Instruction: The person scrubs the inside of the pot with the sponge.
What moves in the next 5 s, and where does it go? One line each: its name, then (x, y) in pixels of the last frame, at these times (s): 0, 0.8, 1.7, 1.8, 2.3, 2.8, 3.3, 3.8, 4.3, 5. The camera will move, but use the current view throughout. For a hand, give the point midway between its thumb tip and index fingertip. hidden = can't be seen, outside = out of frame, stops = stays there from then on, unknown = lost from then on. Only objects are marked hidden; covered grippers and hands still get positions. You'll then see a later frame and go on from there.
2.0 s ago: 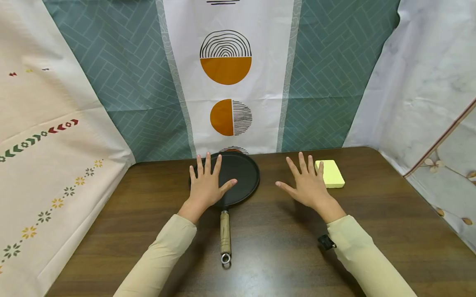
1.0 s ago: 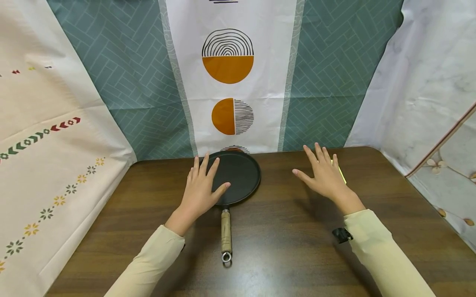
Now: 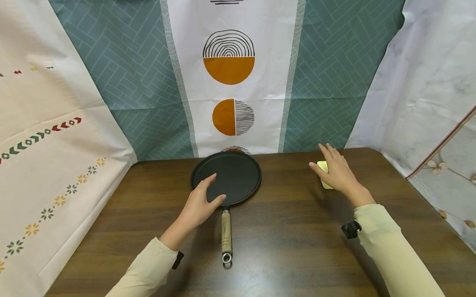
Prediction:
yellow rectangular sponge: (332, 174) (332, 174) (332, 174) (332, 174) (330, 174) (328, 174) (322, 170) (311, 166) (295, 161) (267, 156)
left hand: (218, 185) (216, 202) (219, 216) (220, 217) (222, 222) (223, 225) stops
right hand: (314, 154) (320, 156) (324, 165) (324, 166) (321, 169) (323, 169) (318, 167) (307, 163) (290, 158) (263, 154)

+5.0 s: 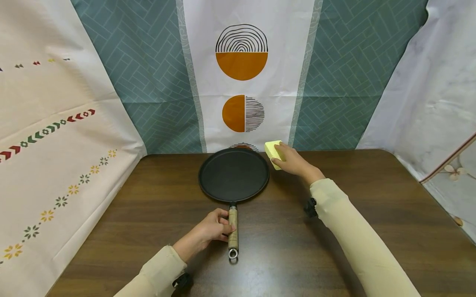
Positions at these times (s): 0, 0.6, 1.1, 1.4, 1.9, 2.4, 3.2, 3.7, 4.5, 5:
yellow rectangular sponge: (277, 154) (255, 157) (247, 165) (246, 170) (248, 173) (247, 175) (242, 179) (234, 183) (222, 185) (217, 185)
right hand: (272, 152) (251, 156) (242, 164) (241, 169) (242, 173) (242, 176) (237, 183) (230, 187) (218, 190) (212, 190)

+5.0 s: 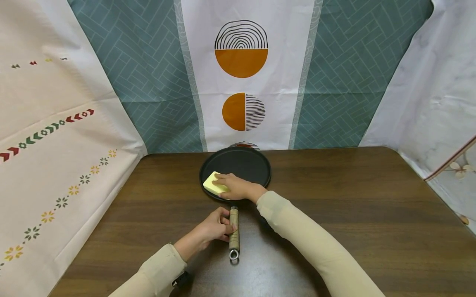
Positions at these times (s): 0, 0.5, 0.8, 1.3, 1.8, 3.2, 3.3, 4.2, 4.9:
yellow rectangular sponge: (217, 185) (215, 182) (214, 180) (215, 175) (215, 172) (231, 160) (233, 159) (243, 159) (248, 160)
right hand: (213, 190) (210, 186) (209, 183) (208, 178) (208, 174) (223, 159) (224, 159) (235, 159) (240, 160)

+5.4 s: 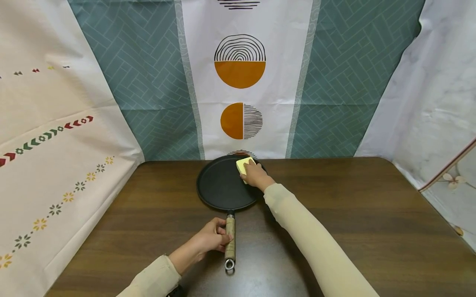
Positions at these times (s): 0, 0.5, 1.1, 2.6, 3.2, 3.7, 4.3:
yellow rectangular sponge: (248, 170) (250, 172) (252, 174) (240, 172) (230, 177) (225, 181) (222, 185)
right hand: (240, 169) (242, 171) (244, 173) (232, 173) (222, 179) (218, 184) (216, 189)

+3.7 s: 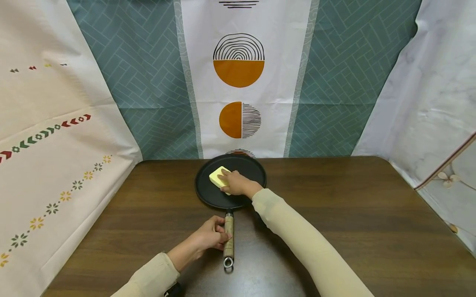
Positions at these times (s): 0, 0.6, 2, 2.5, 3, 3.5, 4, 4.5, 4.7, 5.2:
yellow rectangular sponge: (223, 180) (220, 184) hidden (237, 184) (242, 176) (242, 175) (231, 180) (226, 188) (226, 189) (227, 192)

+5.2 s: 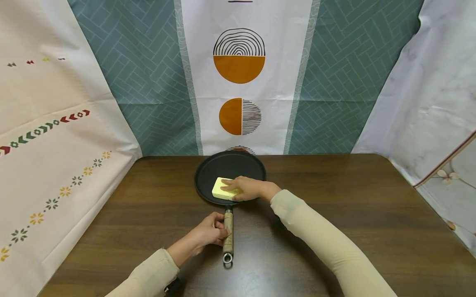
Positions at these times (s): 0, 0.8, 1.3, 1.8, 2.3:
yellow rectangular sponge: (227, 189) (247, 172) (274, 166) (292, 165) (297, 171)
right hand: (224, 194) (242, 175) (269, 166) (286, 165) (290, 170)

